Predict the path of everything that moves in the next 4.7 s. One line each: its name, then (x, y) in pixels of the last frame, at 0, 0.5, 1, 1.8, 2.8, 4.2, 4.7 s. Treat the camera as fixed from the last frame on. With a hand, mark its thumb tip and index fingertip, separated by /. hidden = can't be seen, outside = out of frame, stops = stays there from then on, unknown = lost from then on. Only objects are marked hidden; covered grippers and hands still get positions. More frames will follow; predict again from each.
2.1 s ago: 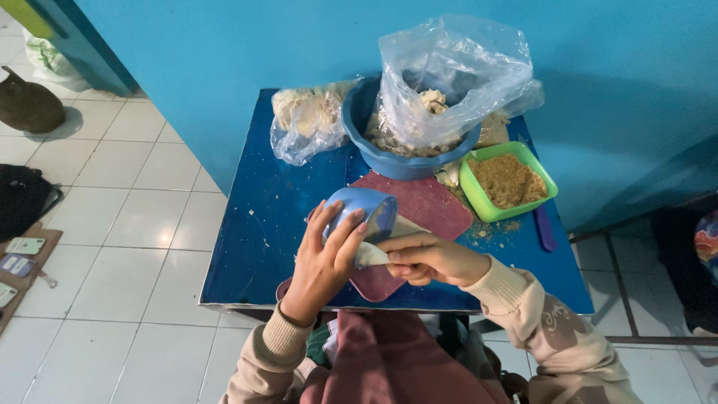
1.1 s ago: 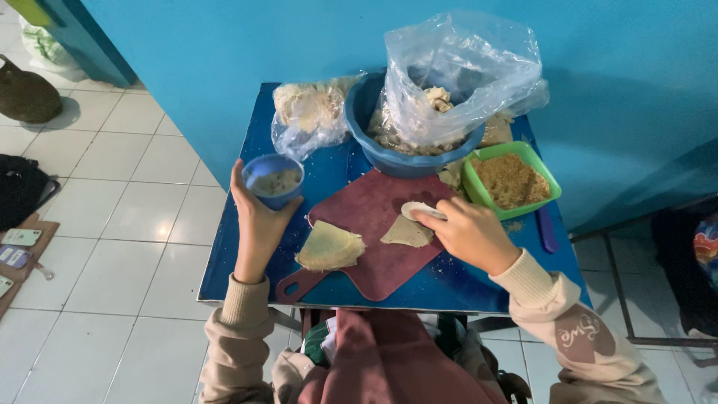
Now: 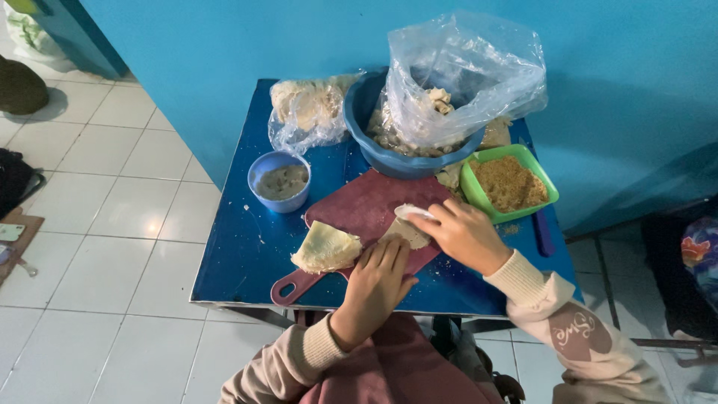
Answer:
left hand: (416, 283)/(406, 243) (412, 273)/(402, 247) (400, 273)/(399, 250) (399, 277)/(398, 256) (380, 257)/(371, 257) (400, 252)/(394, 249) (403, 256)/(402, 249)
right hand: (432, 227)/(408, 213) (441, 220)/(431, 208) (479, 200)/(473, 195) (495, 205)/(495, 202) (415, 240)/(416, 238) (403, 260)/(403, 246) (408, 261)/(403, 240)

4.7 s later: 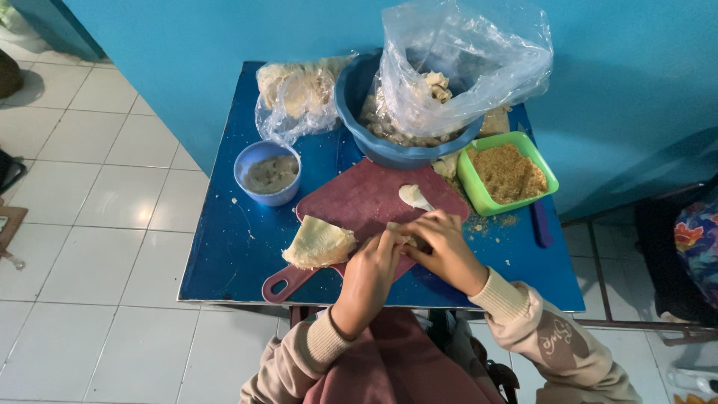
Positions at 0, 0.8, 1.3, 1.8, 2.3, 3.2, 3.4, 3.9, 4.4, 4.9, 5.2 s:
left hand: (399, 247)/(398, 240) (402, 248)/(400, 241) (403, 250)/(404, 242) (404, 248)/(390, 237) (401, 253)/(397, 248) (396, 253)/(392, 249) (397, 249)/(393, 249) (387, 258)/(392, 244) (392, 253)/(395, 243) (386, 246)/(392, 236) (385, 248)/(388, 238)
right hand: (404, 252)/(398, 230) (411, 253)/(401, 224) (424, 240)/(434, 232) (410, 248)/(414, 241) (414, 248)/(409, 239) (408, 253)/(406, 246) (407, 249)/(405, 243) (409, 256)/(404, 244) (408, 249)/(406, 237) (408, 244)/(404, 230) (408, 246)/(402, 232)

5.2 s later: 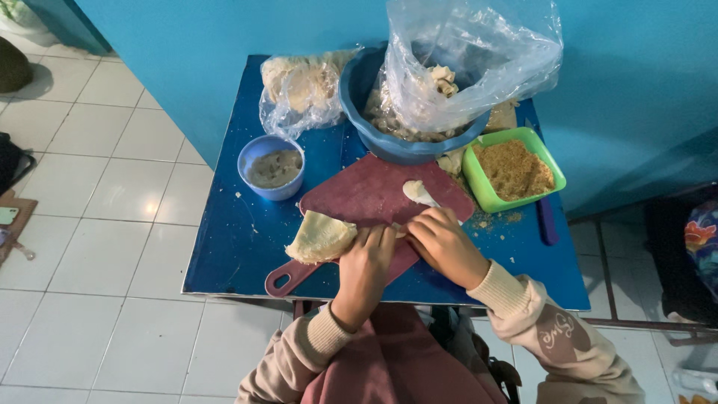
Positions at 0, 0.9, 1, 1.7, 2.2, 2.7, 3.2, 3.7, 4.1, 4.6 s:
thin pastry wrapper: (401, 231) (396, 219) (392, 223) (450, 82) hidden hidden hidden hidden hidden hidden
thin pastry wrapper: hidden hidden hidden hidden (340, 230) (331, 211) (326, 222) (303, 211) (353, 219) (409, 227)
left hand: (389, 244)/(391, 234) (380, 248)/(389, 218) (369, 256)/(381, 229) (356, 230)/(345, 227) (333, 213)/(326, 215) (309, 196)/(300, 194) (305, 198)/(296, 196) (279, 184)/(273, 181) (346, 188)/(341, 183) (410, 241)/(403, 221)
right hand: (411, 242)/(406, 228) (404, 229)/(399, 218) (403, 228)/(397, 220) (472, 94)/(473, 86) (483, 67)/(480, 46) (397, 215)/(384, 203) (343, 215)/(341, 203) (346, 249)/(323, 229) (411, 196)/(405, 183) (426, 210)/(432, 196)

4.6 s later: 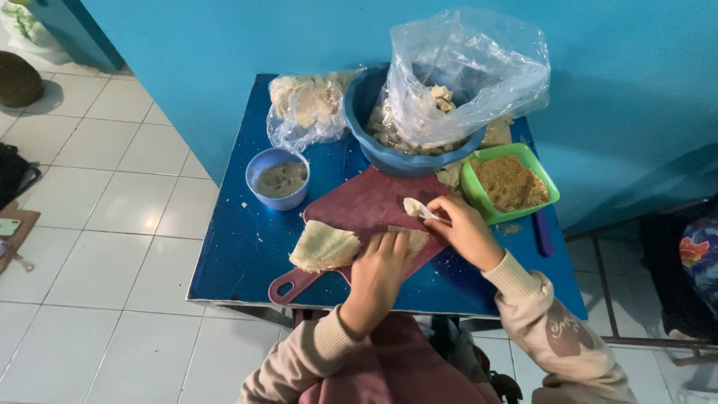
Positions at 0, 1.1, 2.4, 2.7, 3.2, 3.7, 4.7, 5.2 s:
white plastic spoon: (424, 212) (409, 231) (407, 224) (408, 221) (410, 232) (416, 225) (408, 219) (418, 202)
left hand: (410, 253)/(404, 233) (392, 269)/(400, 249) (390, 268)/(399, 252) (390, 269)/(400, 252) (391, 269)/(399, 251) stops
right hand: (426, 223)/(431, 209) (427, 253)/(417, 240) (429, 242)/(422, 232) (432, 241)/(419, 227) (435, 253)/(428, 244) (441, 243)/(432, 234) (431, 235)/(416, 222) (433, 229)/(424, 216)

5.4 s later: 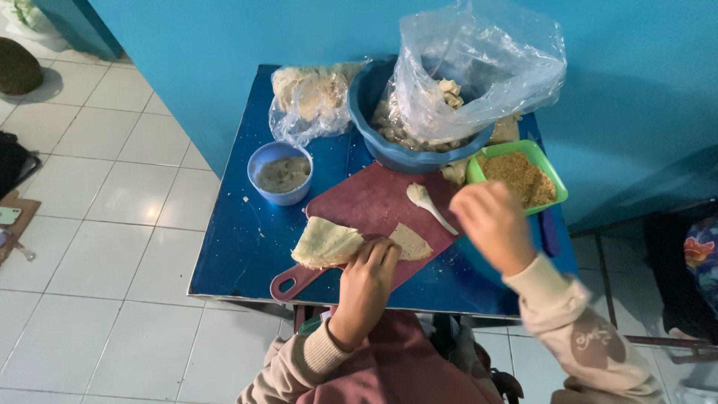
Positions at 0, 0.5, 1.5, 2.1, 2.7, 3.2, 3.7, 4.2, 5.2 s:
left hand: (389, 265)/(397, 251) (380, 259)/(378, 241) (394, 255)/(380, 249) (395, 254)/(384, 248) (402, 251)/(395, 243) (404, 252)/(403, 247) (403, 254)/(399, 248) (403, 253)/(397, 248) (398, 258)/(403, 247)
right hand: (458, 210)/(461, 207) (498, 196)/(500, 190) (435, 216)/(437, 218) (412, 255)/(408, 241) (408, 256)/(408, 244) (418, 250)/(417, 241) (425, 249)/(436, 242) (420, 249)/(418, 240) (422, 262)/(418, 252)

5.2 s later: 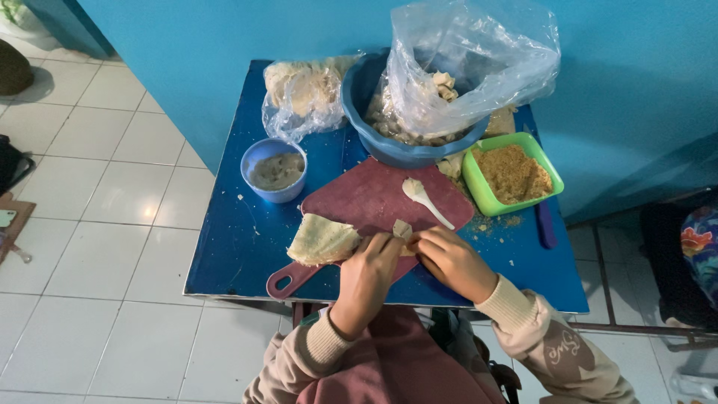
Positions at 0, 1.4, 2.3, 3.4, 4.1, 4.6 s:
thin pastry wrapper: (404, 237) (403, 233) (400, 230) (402, 231) (402, 230) (403, 222)
left hand: (395, 253)/(400, 242) (404, 258)/(401, 251) (399, 237)/(396, 225) (390, 240)/(401, 227) (387, 245)/(392, 227) (389, 255)/(400, 221)
right hand: (419, 256)/(415, 246) (416, 251)/(414, 243) (413, 249)/(406, 237) (411, 234)/(408, 225) (415, 237)/(410, 226) (410, 234)/(403, 222)

